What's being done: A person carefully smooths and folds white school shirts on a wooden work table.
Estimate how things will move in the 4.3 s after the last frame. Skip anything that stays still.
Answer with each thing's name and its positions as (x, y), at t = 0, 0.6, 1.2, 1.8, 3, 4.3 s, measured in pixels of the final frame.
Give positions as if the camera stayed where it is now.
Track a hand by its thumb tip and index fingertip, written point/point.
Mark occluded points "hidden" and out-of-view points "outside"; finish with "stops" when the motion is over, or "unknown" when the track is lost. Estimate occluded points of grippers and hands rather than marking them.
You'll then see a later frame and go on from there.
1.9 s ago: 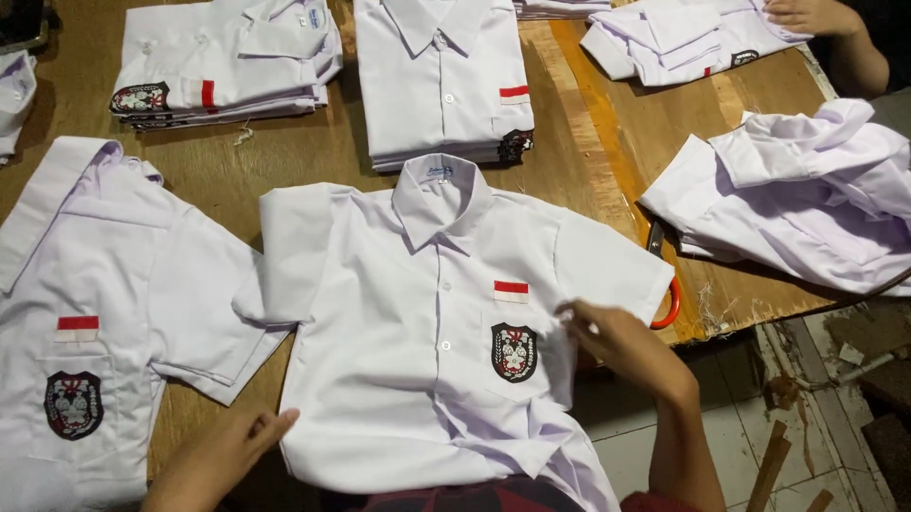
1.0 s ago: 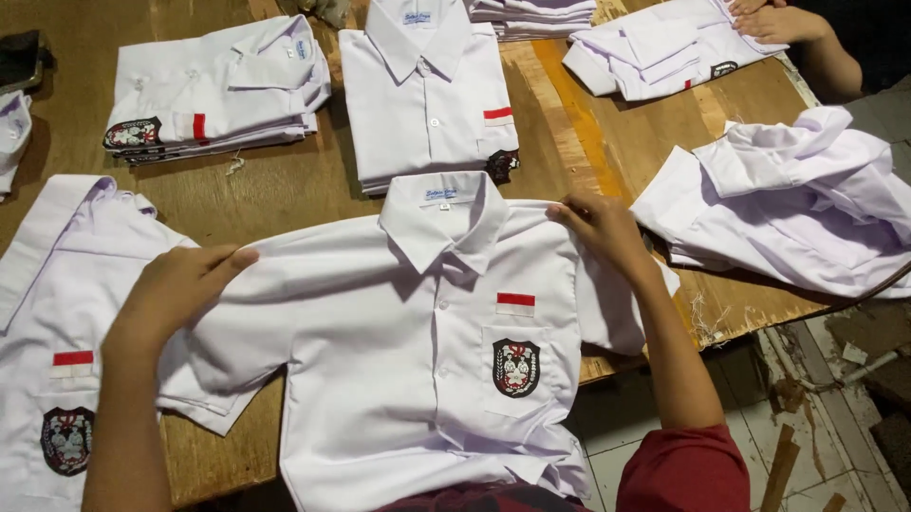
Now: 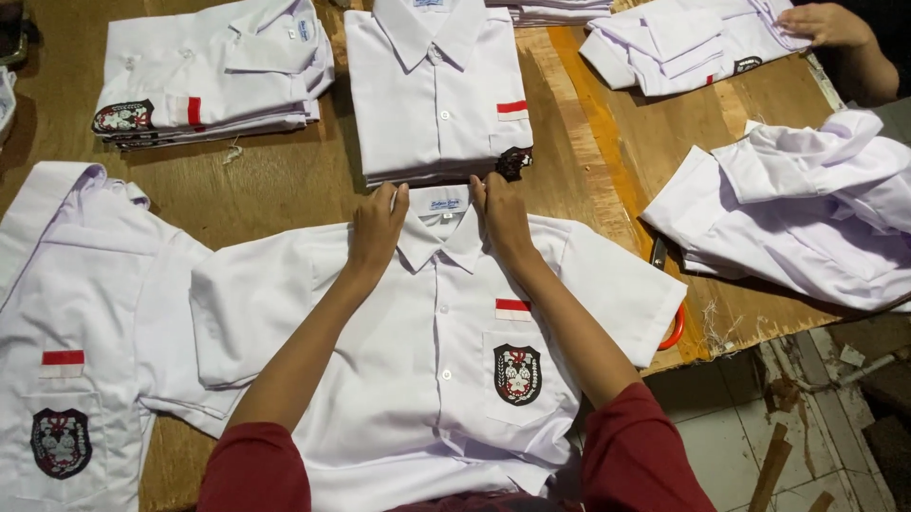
left hand: (403, 186)/(397, 209) (413, 191)/(404, 215) (396, 177)/(401, 202) (395, 176)/(391, 217) (393, 180)/(396, 205) (383, 182)/(377, 215)
right hand: (472, 178)/(483, 197) (455, 212)/(457, 179) (460, 194)/(465, 181) (460, 191)/(475, 198) (467, 195)/(474, 192) (490, 177)/(492, 197)

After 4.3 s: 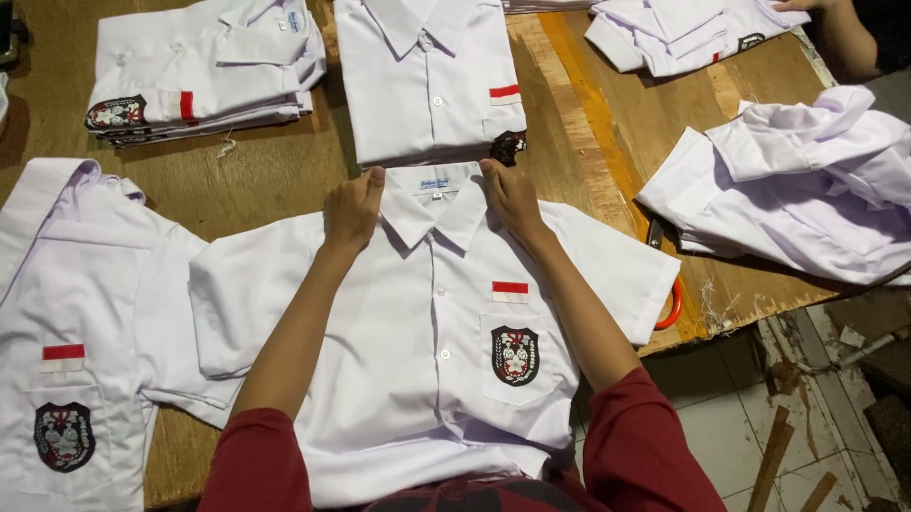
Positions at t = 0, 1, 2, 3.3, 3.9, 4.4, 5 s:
white short-sleeved school shirt: (434, 330) (436, 325) (475, 230) (431, 241) (431, 261) (432, 265) (432, 269)
left hand: (378, 168)/(374, 203) (499, 224)/(507, 156) (324, 41)/(288, 64) (267, 385)/(271, 369) (246, 450)/(260, 412) (258, 440)/(275, 382) (232, 511)/(300, 472)
right hand: (485, 162)/(488, 182) (492, 189)/(501, 183) (649, 193)/(647, 188) (640, 322)/(616, 310) (649, 356)/(631, 369) (641, 361)/(653, 340) (657, 362)/(660, 344)

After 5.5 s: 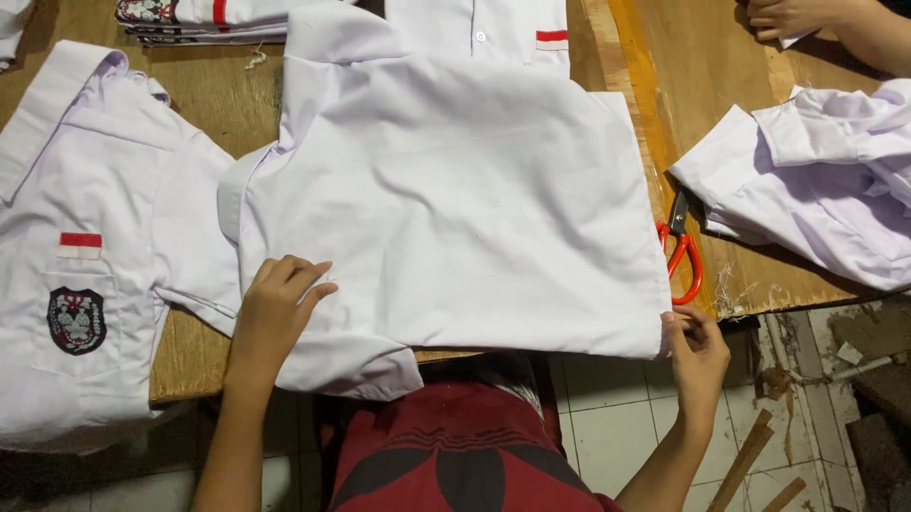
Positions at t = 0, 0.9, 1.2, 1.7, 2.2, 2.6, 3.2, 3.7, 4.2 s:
left hand: (335, 287)/(328, 270) (265, 269)/(243, 224) (374, 275)/(368, 236) (373, 278)/(359, 234) stops
right hand: (662, 313)/(674, 306) (437, 290)/(428, 243) (493, 262)/(501, 220) (517, 253)/(512, 220) (508, 230)/(508, 231) (543, 213)/(536, 215) (607, 221)/(613, 221) (642, 219)/(640, 200) (594, 243)/(600, 205)

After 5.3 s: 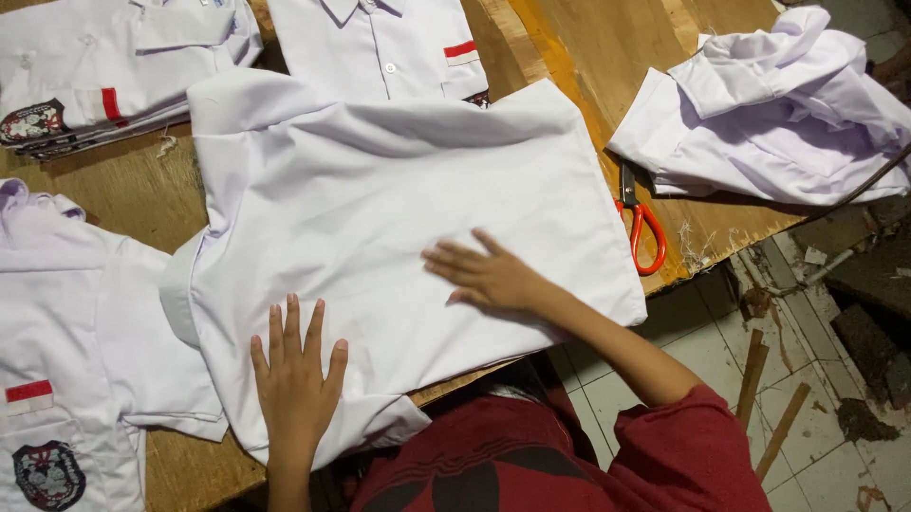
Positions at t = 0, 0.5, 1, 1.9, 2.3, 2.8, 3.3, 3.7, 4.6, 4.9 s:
left hand: (342, 345)/(319, 303) (343, 347)/(320, 304) (341, 348)/(319, 304) (339, 347)/(318, 304) (341, 346)/(320, 304) (342, 347)/(319, 304) (344, 344)/(320, 301) (420, 320)/(410, 282) stops
right hand: (451, 301)/(425, 267) (505, 232)/(486, 203) (530, 192)/(529, 157) (491, 263)/(488, 222) (502, 240)/(508, 221) (513, 217)/(524, 213) (644, 237)/(669, 212) (522, 317)/(525, 276) (585, 291)/(598, 251) (583, 322)/(581, 284)

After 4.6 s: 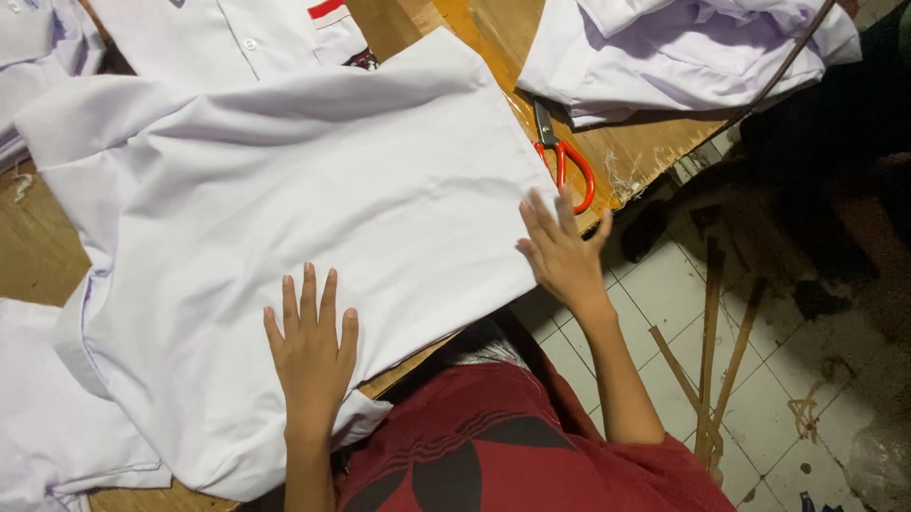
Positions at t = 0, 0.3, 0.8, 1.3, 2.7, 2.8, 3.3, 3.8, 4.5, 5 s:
white short-sleeved school shirt: (306, 235) (313, 230) (308, 234) (308, 236) (322, 242) (324, 241) (324, 241) (321, 240) (320, 251) (308, 239)
left hand: (349, 313)/(332, 272) (350, 312)/(335, 271) (350, 314)/(334, 273) (349, 315)/(334, 274) (350, 312)/(335, 273) (350, 311)/(335, 274) (351, 312)/(336, 275) (336, 331)/(336, 289) (169, 496)/(196, 439) (125, 446)/(151, 432)
right hand: (520, 242)/(524, 198) (524, 274)/(515, 236) (576, 238)/(568, 219) (556, 262)/(550, 237) (356, 247)/(361, 242) (353, 254)/(354, 244) (440, 158)/(448, 172) (611, 197)/(603, 184) (575, 256)/(561, 238) (577, 207)/(570, 205)

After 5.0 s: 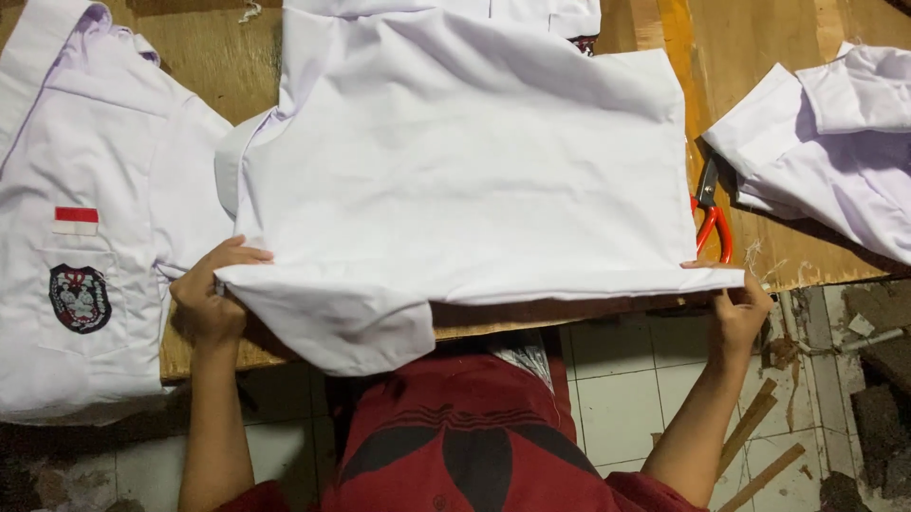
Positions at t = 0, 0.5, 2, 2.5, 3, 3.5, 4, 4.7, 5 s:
white short-sleeved school shirt: (463, 171) (473, 159) (477, 163) (483, 161) (474, 161) (481, 162) (478, 161) (463, 168) (457, 173)
left hand: (242, 259)/(260, 260) (258, 210)/(258, 211) (268, 221)/(244, 229) (306, 265)/(307, 264) (308, 281)/(293, 254) (325, 280)/(325, 274) (320, 214)/(328, 266) (249, 248)/(244, 250) (248, 264)/(242, 266)
right hand: (708, 273)/(701, 268) (695, 232)/(693, 239) (695, 229)/(707, 226) (469, 295)/(472, 238) (568, 257)/(574, 212) (561, 261)/(555, 228) (461, 259)/(442, 213) (538, 224)/(525, 211) (712, 254)/(723, 250)

